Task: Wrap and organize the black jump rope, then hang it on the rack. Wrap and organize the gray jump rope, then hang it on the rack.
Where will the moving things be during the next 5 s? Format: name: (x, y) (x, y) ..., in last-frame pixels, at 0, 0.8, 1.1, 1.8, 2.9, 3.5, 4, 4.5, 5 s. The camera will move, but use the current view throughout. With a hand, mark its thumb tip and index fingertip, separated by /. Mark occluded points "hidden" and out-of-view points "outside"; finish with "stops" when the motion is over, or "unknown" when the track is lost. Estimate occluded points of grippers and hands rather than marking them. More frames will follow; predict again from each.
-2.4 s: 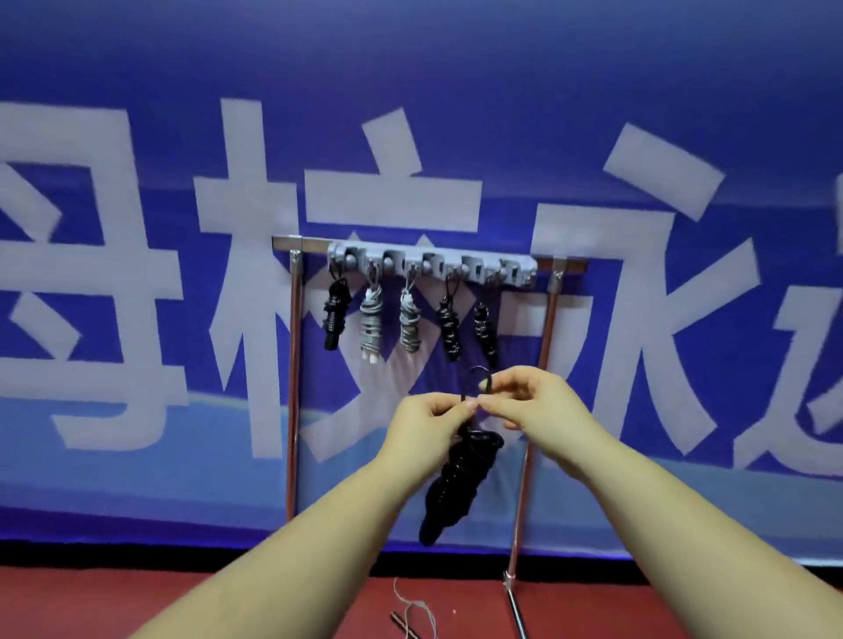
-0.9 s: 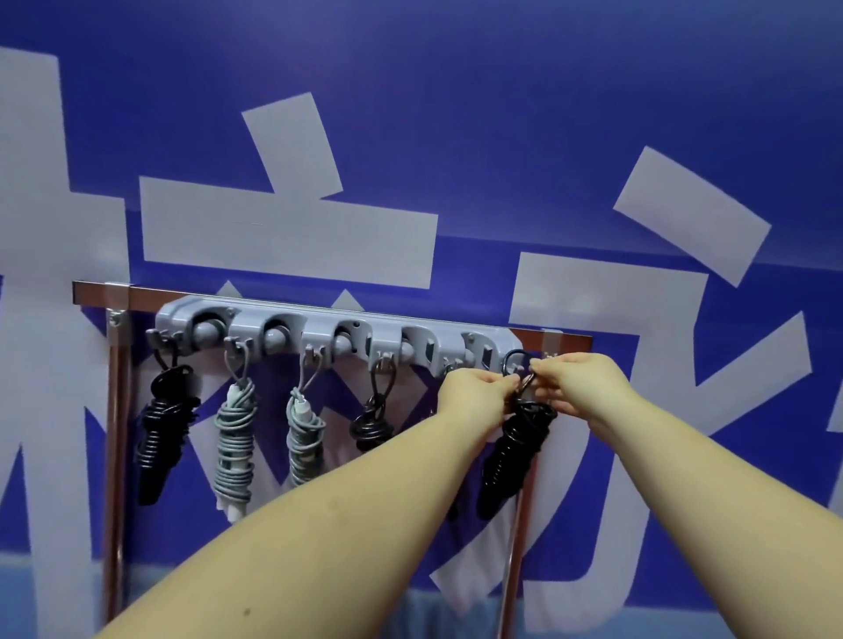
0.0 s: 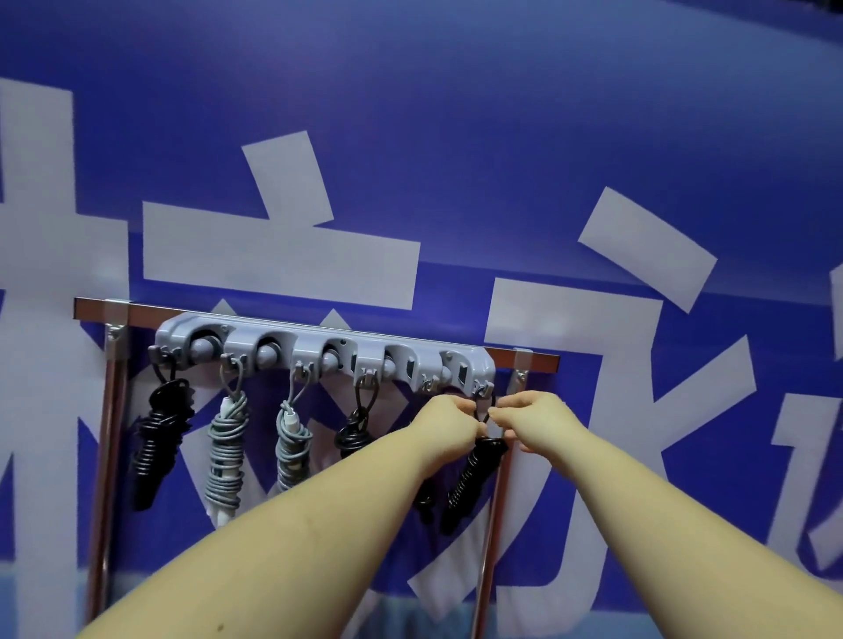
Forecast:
left hand: (481, 434)/(484, 431) (209, 506)/(250, 428) (178, 526)/(208, 449) outside/(265, 610) outside outside outside outside outside
right hand: (488, 411)/(493, 404) (232, 521)/(260, 432) (218, 554)/(247, 471) outside/(287, 625) outside outside outside outside outside

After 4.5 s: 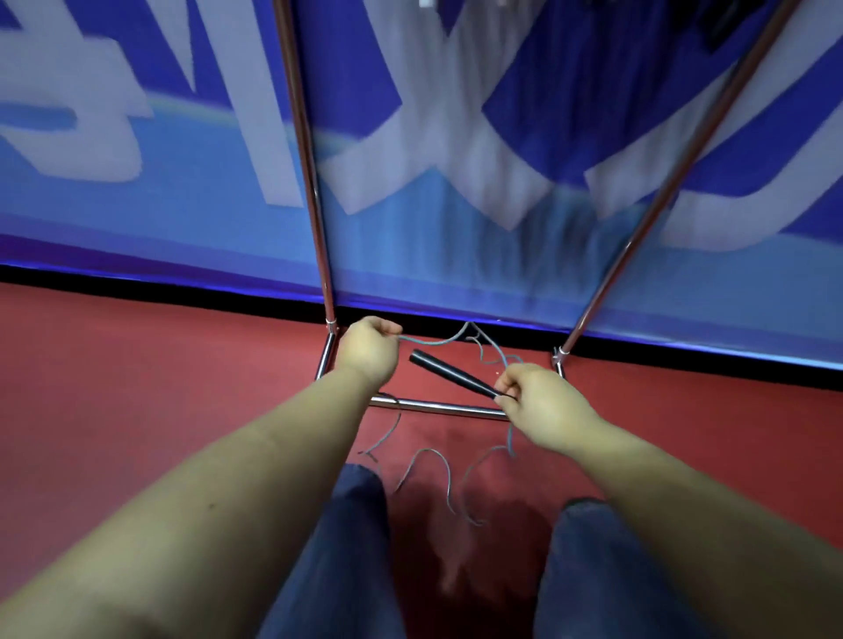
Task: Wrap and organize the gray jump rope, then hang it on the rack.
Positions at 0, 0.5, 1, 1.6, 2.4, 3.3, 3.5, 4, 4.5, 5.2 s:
gray jump rope with black handles: (457, 374) (553, 275) hidden hidden hidden outside outside outside outside outside
left hand: (392, 341)/(401, 337) (403, 156)/(444, 173) unknown
right hand: (496, 395)/(495, 394) (678, 338)/(660, 324) unknown

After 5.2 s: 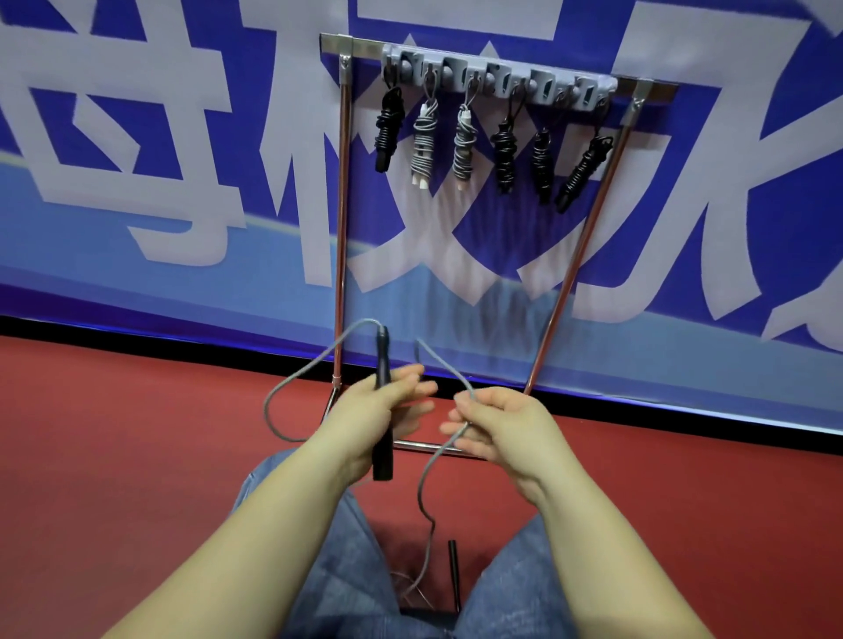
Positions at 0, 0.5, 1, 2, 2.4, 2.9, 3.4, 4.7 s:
gray jump rope with black handles: (387, 402) (398, 417) (384, 401) (378, 383) (406, 366) (386, 354) (394, 370) (376, 381)
left hand: (419, 378)/(431, 370) (428, 406)/(439, 403) (415, 374)/(427, 365) (411, 357)/(418, 346) (437, 360)/(446, 359) (420, 316)/(429, 315) (436, 360)/(440, 363) (401, 342)/(412, 340)
right hand: (453, 400)/(451, 402) (469, 388)/(466, 386) (453, 411)/(451, 421) (459, 400)/(451, 405) (496, 324)/(489, 325) (441, 395)/(453, 399) (499, 319)/(493, 325) (437, 443)/(437, 440)

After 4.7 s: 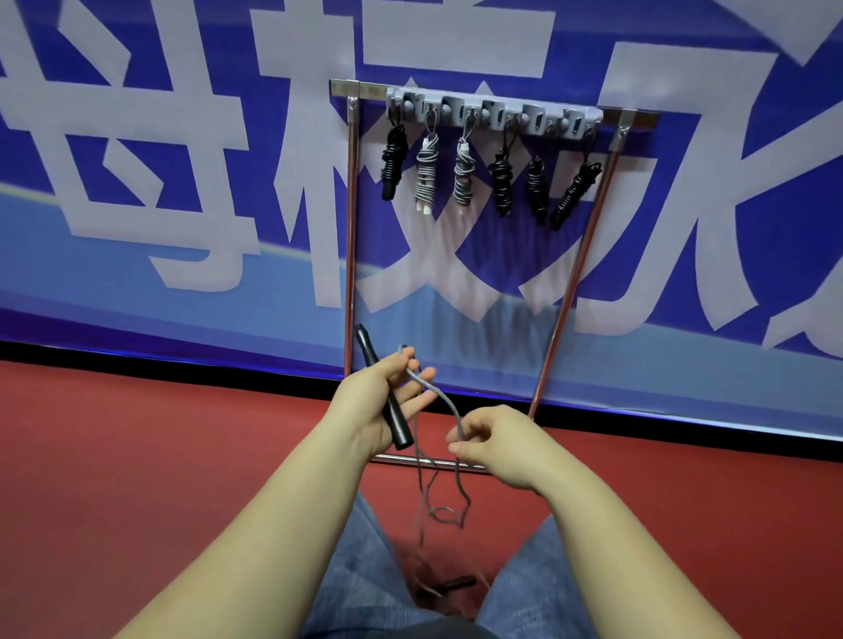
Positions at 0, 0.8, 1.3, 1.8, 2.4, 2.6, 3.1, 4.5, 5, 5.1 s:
gray jump rope with black handles: (390, 391) (399, 399) (405, 409) (410, 416) (399, 400) (415, 425) (400, 419) (432, 442) stops
left hand: (412, 355)/(422, 353) (426, 377)/(437, 367) (442, 393)/(454, 387) (442, 400)/(448, 395) (423, 360)/(437, 360) (449, 408)/(462, 412) (424, 385)/(432, 383) (462, 413)/(475, 421) (479, 431)/(470, 453) (477, 429)/(469, 448)
right hand: (448, 447)/(447, 445) (460, 421)/(463, 409) (470, 380)/(471, 387) (468, 397)/(467, 390) (449, 407)/(449, 417) (497, 363)/(494, 365) (439, 467)/(441, 458) (477, 384)/(476, 392) (504, 361)/(462, 389) (503, 356)/(484, 405)

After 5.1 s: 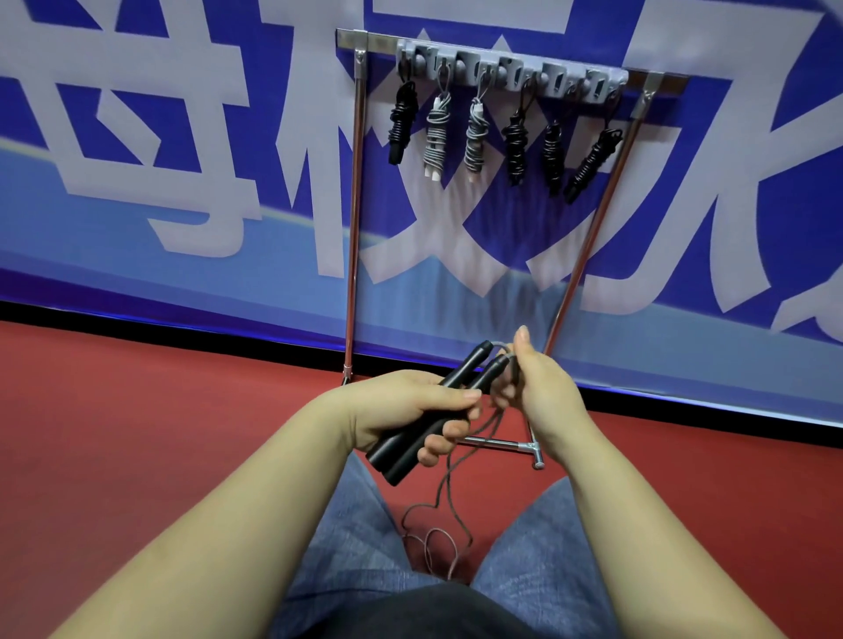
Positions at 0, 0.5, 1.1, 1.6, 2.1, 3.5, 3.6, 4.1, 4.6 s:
gray jump rope with black handles: (441, 411) (464, 369) (382, 275) (451, 302) (438, 316) (427, 338) (430, 339) (457, 278) (417, 316)
left hand: (485, 398)/(476, 417) (480, 388)/(471, 403) (397, 291)/(389, 304) (445, 338)/(455, 359) (425, 320)/(455, 361) (414, 278)/(426, 293) (420, 279)/(441, 289) (417, 262)/(444, 260) (399, 271)/(405, 299)
right hand: (513, 326)/(492, 375) (534, 301)/(523, 345) (442, 354)/(466, 390) (497, 228)/(468, 273) (474, 254)/(457, 277) (411, 306)/(422, 307) (414, 301)/(427, 307) (425, 290)/(422, 333) (419, 323)/(426, 326)

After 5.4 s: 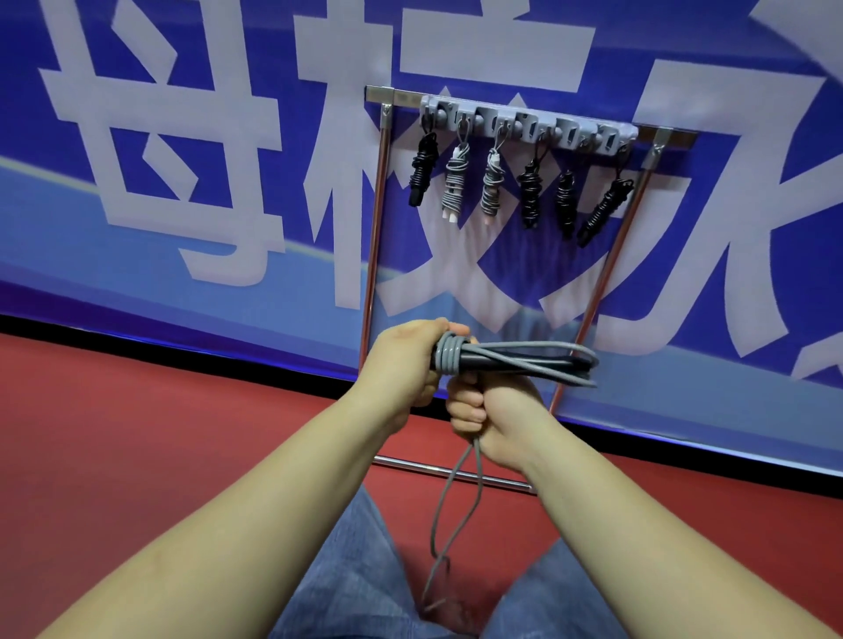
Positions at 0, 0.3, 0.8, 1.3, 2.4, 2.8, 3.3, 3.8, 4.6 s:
gray jump rope with black handles: (481, 357) (454, 349) (451, 391) (472, 358) (458, 397) (471, 358) (433, 356) (452, 397) (448, 355)
left hand: (451, 329)/(469, 342) (416, 311)/(434, 331) (437, 332)/(440, 360) (442, 320)/(452, 341) (441, 330)/(446, 360) (432, 319)/(445, 340) (392, 302)/(403, 325) (436, 331)/(437, 359) (395, 317)/(414, 337)
right hand: (458, 350)/(469, 379) (445, 367)/(427, 410) (450, 372)/(469, 397) (466, 341)/(471, 380) (458, 365)/(490, 409) (477, 344)/(472, 379) (434, 388)/(445, 404) (461, 380)/(487, 424) (458, 377)/(431, 402)

